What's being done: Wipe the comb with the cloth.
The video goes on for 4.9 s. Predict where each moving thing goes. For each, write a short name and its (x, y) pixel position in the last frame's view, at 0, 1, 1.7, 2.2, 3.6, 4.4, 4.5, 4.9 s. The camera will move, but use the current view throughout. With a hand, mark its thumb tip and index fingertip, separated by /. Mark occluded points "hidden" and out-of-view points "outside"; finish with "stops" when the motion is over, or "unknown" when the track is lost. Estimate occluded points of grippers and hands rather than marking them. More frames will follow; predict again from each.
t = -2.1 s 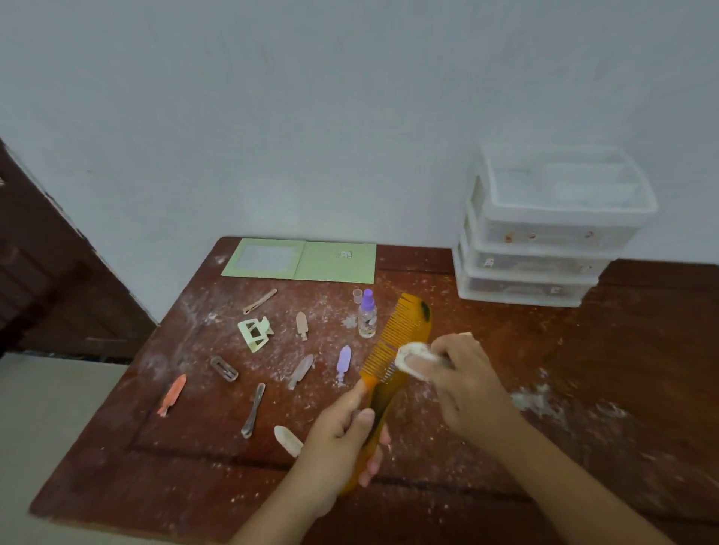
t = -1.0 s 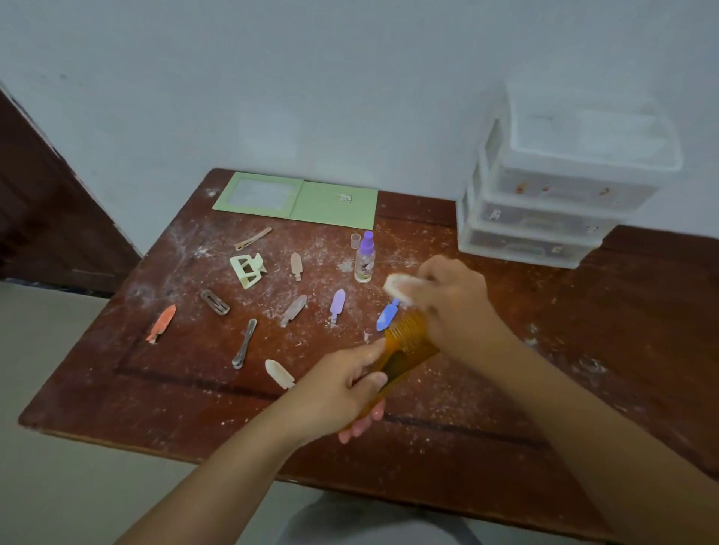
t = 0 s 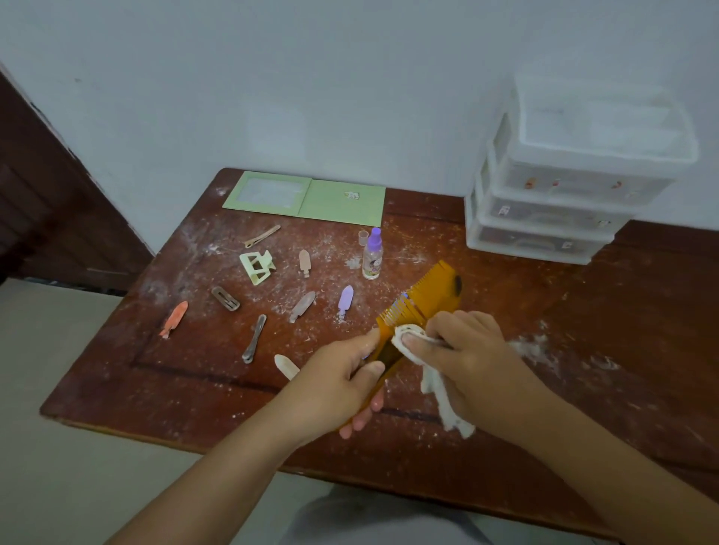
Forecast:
amber comb: (395, 331) (404, 344) (408, 325) (378, 311) (385, 309) (365, 315) (363, 312) (429, 256)
white cloth: (433, 378) (420, 326) (467, 292) (416, 304) (435, 294) (405, 340) (409, 356) (419, 350)
left hand: (381, 356)/(415, 341) (387, 370)/(419, 346) (375, 361)/(396, 319) (364, 343)/(358, 290) (361, 358)/(347, 299) (345, 348)/(350, 316) (350, 340)/(357, 311) (429, 277)/(433, 250)
right hand: (435, 352)/(403, 333) (432, 306)/(400, 293) (476, 259)/(458, 235) (427, 297)/(399, 279) (449, 278)/(423, 265) (402, 332)/(403, 314) (398, 329)/(402, 307) (568, 197)/(572, 197)

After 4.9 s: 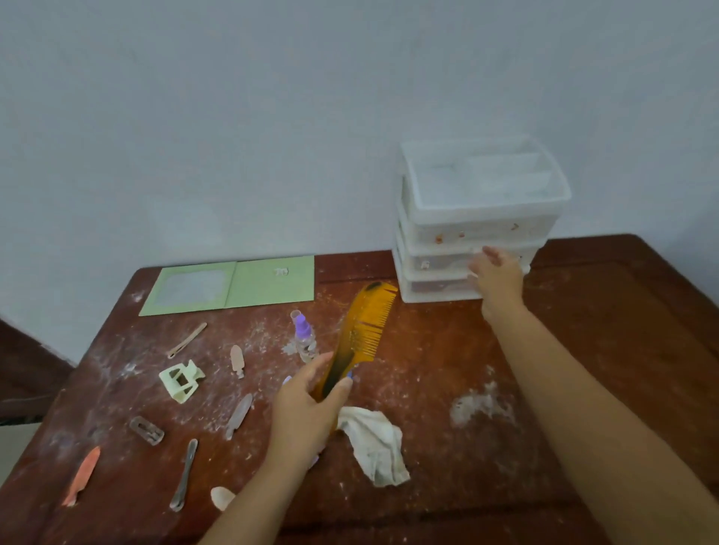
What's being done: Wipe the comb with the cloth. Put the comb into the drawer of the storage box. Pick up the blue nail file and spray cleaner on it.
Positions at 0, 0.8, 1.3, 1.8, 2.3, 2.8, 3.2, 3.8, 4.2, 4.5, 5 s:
amber comb: (353, 340) (432, 257) (491, 240) stops
translucent plastic drawer: (481, 231) (511, 266) (514, 268) (509, 262) (494, 262) stops
clear spray bottle with purple top: (306, 338) (306, 338) (306, 338) (306, 338) (306, 338) (306, 338) (302, 336) (363, 464) (328, 521) (306, 524) (297, 518)
blue nail file: (309, 459) (309, 459) (309, 459) (309, 459) (309, 459) (309, 459) (309, 459) (284, 473) (265, 483) (259, 495) (259, 496)
left hand: (351, 373)/(346, 346) (430, 280)/(435, 266) (495, 250)/(487, 240) (481, 240)/(468, 225) (437, 260)/(432, 251) (366, 339)/(356, 321) (265, 478)/(262, 471) (306, 448)/(312, 452) (251, 480)/(258, 481) (236, 494)/(251, 485) (237, 500)/(252, 494)
right hand: (472, 251)/(477, 248) (511, 275)/(507, 272) (563, 266)/(558, 268) (541, 271)/(545, 269) (531, 258)/(533, 261) (465, 317)/(465, 306) (286, 353)/(297, 321) (360, 449)/(374, 381) (308, 507)/(328, 449) (287, 523)/(295, 462) (284, 529)/(283, 467)

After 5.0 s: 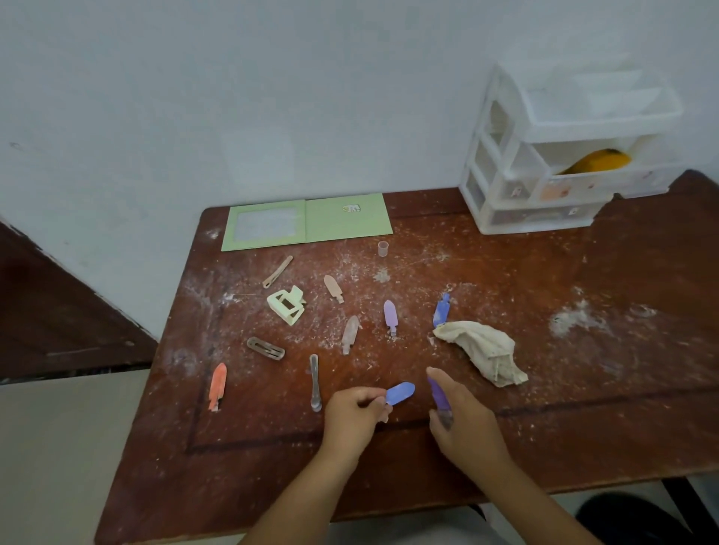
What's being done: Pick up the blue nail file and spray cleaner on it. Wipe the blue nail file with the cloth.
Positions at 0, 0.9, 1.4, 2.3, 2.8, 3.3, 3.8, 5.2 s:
white cloth: (485, 349) (485, 349) (485, 349) (485, 349) (485, 349) (485, 349) (475, 369) (524, 365)
clear spray bottle with purple top: (443, 407) (434, 407) (417, 410) (460, 383) (560, 317) (571, 314) stops
blue nail file: (397, 394) (389, 402) (379, 394) (371, 392) (418, 375) (423, 374) (436, 373) (441, 350)
left hand: (379, 396)/(391, 392) (381, 415)/(383, 400) (366, 402)/(375, 398) (357, 398)/(362, 398) (408, 388)/(405, 380) (424, 394)/(423, 387) (430, 372)/(442, 367) (428, 364)/(442, 352)
right hand: (428, 418)/(420, 368) (423, 415)/(417, 373) (398, 424)/(389, 375) (424, 381)/(444, 333) (543, 315)/(568, 286) (522, 330)/(519, 318) (469, 363)/(448, 325) (490, 338)/(493, 317)

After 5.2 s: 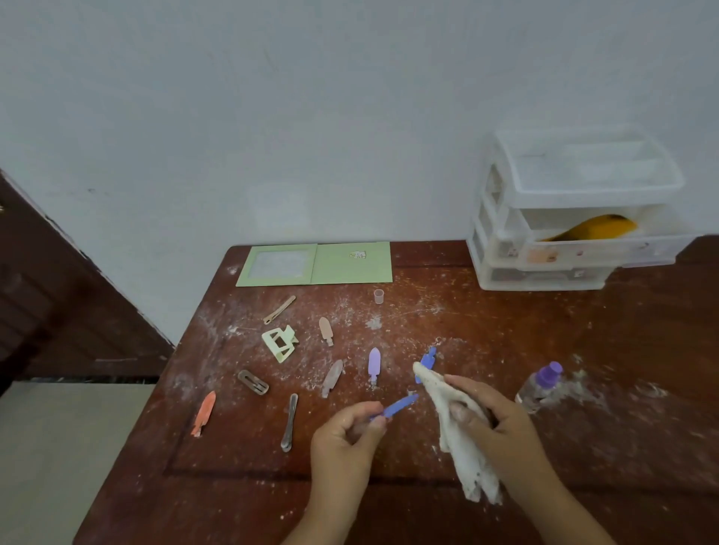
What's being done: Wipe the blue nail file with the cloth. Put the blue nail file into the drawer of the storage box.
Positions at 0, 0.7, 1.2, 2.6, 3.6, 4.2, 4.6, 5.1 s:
white cloth: (461, 436) (422, 423) (429, 417) (435, 423) (470, 408) (485, 418) stops
blue nail file: (395, 408) (385, 416) (382, 424) (406, 434) (415, 420) (483, 295) (582, 226) (543, 241)
left hand: (380, 420)/(388, 411) (379, 430)/(378, 415) (363, 431)/(365, 426) (398, 432)/(414, 441) (408, 423)/(425, 429) (473, 297)/(483, 285) (576, 217)/(570, 215) (516, 261)/(506, 255)
right hand: (438, 403)/(433, 383) (418, 403)/(403, 379) (435, 395)/(416, 384) (428, 419)/(403, 393) (460, 423)/(458, 392) (569, 281)/(561, 271) (604, 244)/(599, 246) (596, 249)/(599, 237)

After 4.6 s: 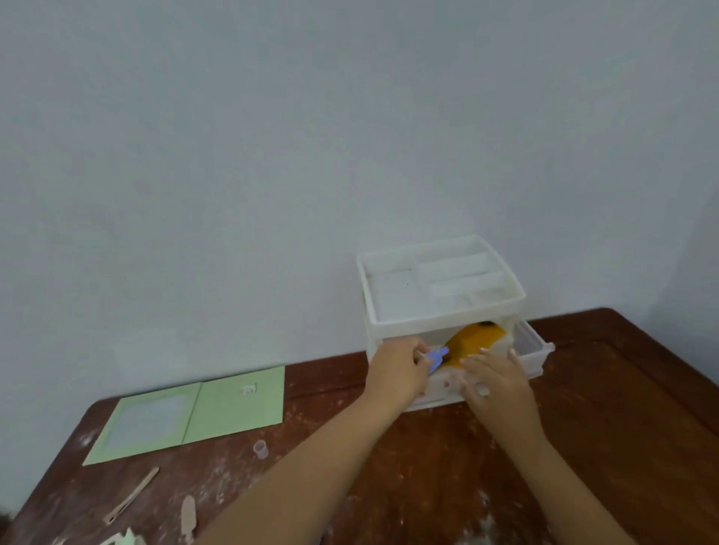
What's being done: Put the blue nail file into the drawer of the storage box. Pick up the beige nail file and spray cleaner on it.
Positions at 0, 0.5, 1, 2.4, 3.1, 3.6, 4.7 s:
blue nail file: (435, 358) (397, 383) hidden hidden hidden hidden hidden
left hand: (426, 349)/(426, 343) (369, 416)/(366, 401) outside outside outside outside outside
right hand: (461, 374)/(464, 370) (445, 391)/(453, 369) outside outside outside outside outside

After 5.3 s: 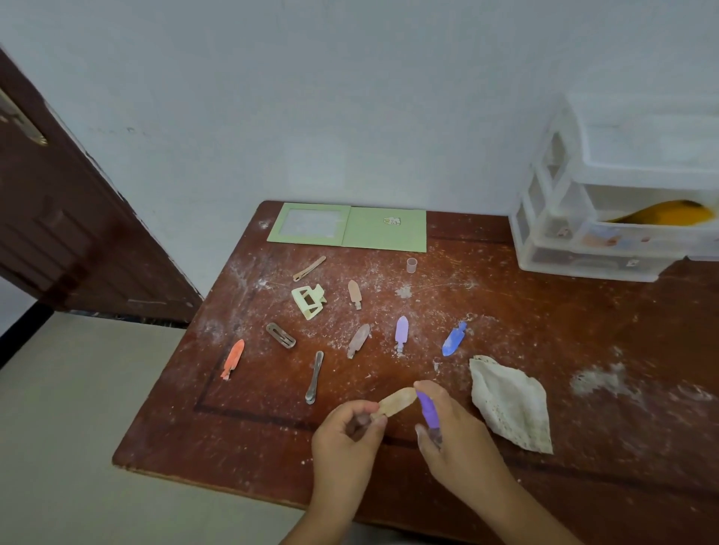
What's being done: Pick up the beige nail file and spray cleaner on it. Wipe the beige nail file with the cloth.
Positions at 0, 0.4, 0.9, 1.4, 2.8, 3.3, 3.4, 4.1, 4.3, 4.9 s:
white cloth: (512, 403) (512, 403) (512, 403) (512, 403) (469, 389) (428, 408) (447, 392) (522, 372) (513, 385) (454, 373)
clear spray bottle with purple top: (433, 421) (462, 392) (616, 364) (618, 387) stops
beige nail file: (394, 403) (389, 400) (403, 381) (411, 380) (418, 394) (432, 380) (423, 399) (429, 381) (432, 380) (423, 376)
left hand: (382, 416)/(386, 410) (379, 417)/(382, 411) (399, 411)/(403, 403) (409, 402)/(414, 402) (402, 408)/(418, 411) (407, 405)/(425, 423) (409, 408)/(425, 428) (410, 393)/(426, 386) (407, 392)/(421, 383) (412, 387)/(417, 389)
right hand: (409, 417)/(406, 372) (431, 395)/(446, 345) (594, 354)/(639, 324) (566, 386)/(587, 371) (475, 384)/(458, 358) (444, 395)/(420, 388) (455, 390)/(433, 373) (526, 354)/(518, 325) (511, 364)/(502, 338) (462, 358)/(437, 350)

